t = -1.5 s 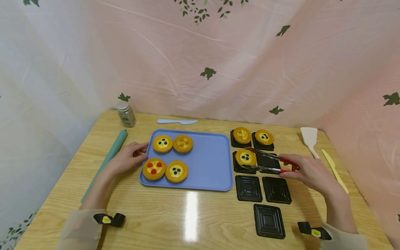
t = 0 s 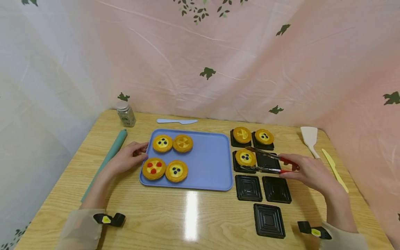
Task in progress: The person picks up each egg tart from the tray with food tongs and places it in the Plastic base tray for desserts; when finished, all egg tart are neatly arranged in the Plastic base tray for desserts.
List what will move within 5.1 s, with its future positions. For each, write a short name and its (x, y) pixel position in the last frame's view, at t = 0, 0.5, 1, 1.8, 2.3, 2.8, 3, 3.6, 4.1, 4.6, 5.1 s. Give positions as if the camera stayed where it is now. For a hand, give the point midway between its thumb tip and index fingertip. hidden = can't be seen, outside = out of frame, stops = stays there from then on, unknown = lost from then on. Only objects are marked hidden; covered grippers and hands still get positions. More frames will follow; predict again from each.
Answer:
metal tongs with red handles: (275, 162) (279, 154) (267, 151) (210, 166) (205, 169) stops
right hand: (279, 166) (285, 160) (273, 157) (218, 170) (211, 172) stops

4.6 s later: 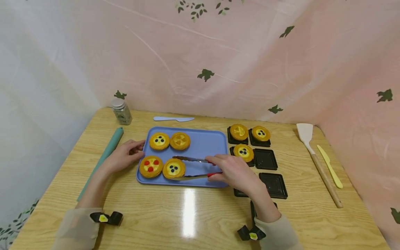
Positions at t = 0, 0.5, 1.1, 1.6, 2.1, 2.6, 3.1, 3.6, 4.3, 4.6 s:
metal tongs with red handles: (202, 169) (203, 168) (231, 157) (270, 152) (293, 158) (296, 160) (296, 162) stops
blueberry egg tart: (174, 169) (175, 168) (205, 153) (243, 144) (265, 148) (269, 151) (269, 154) (266, 156) stops
right hand: (206, 170) (208, 170) (238, 162) (277, 158) (300, 165) (303, 167) stops

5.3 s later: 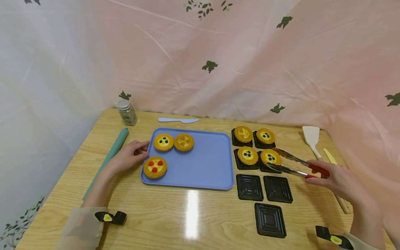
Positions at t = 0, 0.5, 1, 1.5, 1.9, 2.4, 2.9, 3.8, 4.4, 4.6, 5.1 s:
metal tongs with red handles: (299, 166) (300, 166) (300, 167) (309, 154) (283, 148) (225, 146) (205, 147) (204, 149) (206, 148) (211, 148) (252, 160)
egg tart with yellow fruit pieces: (184, 142) (184, 142) (184, 142) (184, 142) (184, 142) (184, 142) (184, 142) (184, 142) (185, 141) (188, 140) (222, 154)
right hand: (306, 172) (306, 173) (307, 173) (315, 164) (288, 156) (234, 153) (213, 156) (210, 158) (213, 157) (218, 156) (258, 164)

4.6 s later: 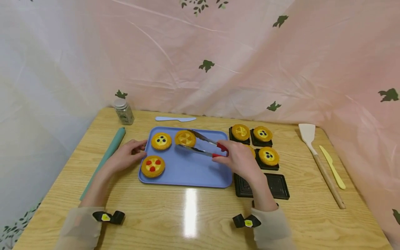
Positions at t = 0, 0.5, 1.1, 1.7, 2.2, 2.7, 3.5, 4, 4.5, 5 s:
metal tongs with red handles: (208, 147) (249, 157) (284, 169) (284, 176) (281, 178) stops
egg tart with yellow fruit pieces: (185, 139) (220, 152) (253, 165) (252, 175) (251, 180) stops
right hand: (215, 154) (256, 161) (290, 172) (289, 177) (287, 179) stops

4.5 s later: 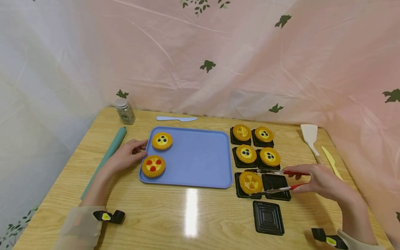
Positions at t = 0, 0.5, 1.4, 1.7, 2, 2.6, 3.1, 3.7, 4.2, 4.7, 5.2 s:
metal tongs with red handles: (281, 181) (282, 181) (235, 159) (203, 158) (185, 156) (177, 158) (178, 159) (179, 158) (187, 155) (231, 152) (289, 162)
egg tart with red berries: (154, 166) (154, 166) (154, 166) (154, 166) (154, 166) (154, 166) (154, 166) (154, 165) (161, 162) (205, 157) (254, 162)
right hand: (288, 181) (288, 181) (244, 161) (210, 157) (193, 156) (185, 156) (186, 158) (187, 157) (197, 155) (242, 154) (298, 166)

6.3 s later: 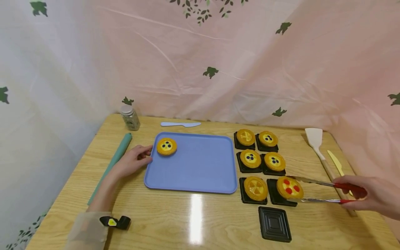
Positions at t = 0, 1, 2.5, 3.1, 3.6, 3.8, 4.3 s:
metal tongs with red handles: (328, 192) (324, 193) (323, 193) (319, 167) (245, 138) (219, 136) (192, 137)
right hand: (336, 195) (330, 196) (330, 195) (324, 171) (253, 141) (228, 137) (200, 137)

